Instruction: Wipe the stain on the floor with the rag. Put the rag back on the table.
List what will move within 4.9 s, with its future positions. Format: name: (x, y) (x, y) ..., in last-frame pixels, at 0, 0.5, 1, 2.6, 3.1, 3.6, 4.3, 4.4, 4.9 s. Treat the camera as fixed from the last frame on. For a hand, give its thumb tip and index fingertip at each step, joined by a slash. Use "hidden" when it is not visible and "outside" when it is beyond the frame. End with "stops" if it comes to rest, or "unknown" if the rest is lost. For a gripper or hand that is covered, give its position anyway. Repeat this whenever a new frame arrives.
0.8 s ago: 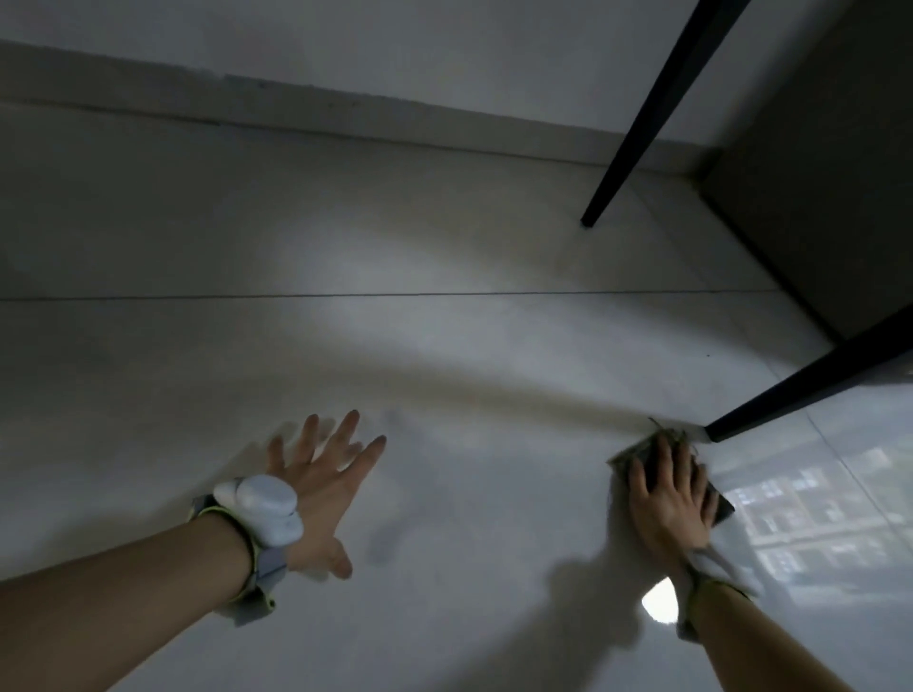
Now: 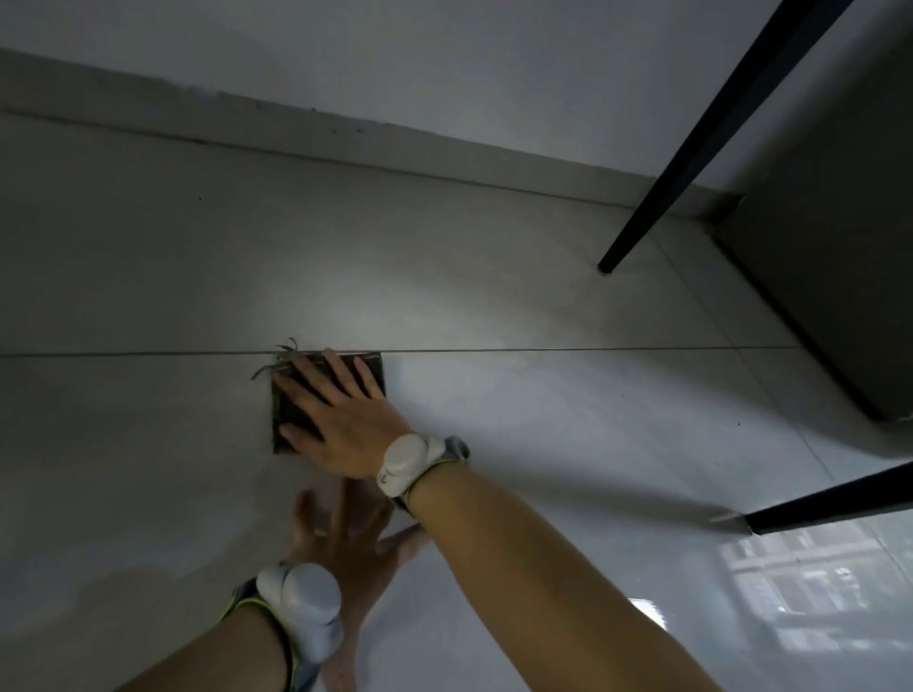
dark gray folded rag: (327, 401) (513, 351) (695, 493) outside outside outside outside outside hidden
left hand: (415, 523)/(396, 561) (385, 547)/(418, 535) (382, 576)/(429, 540) outside outside outside unknown
right hand: (291, 431)/(286, 377) (483, 344)/(505, 321) (672, 479)/(703, 466) outside outside outside outside outside unknown

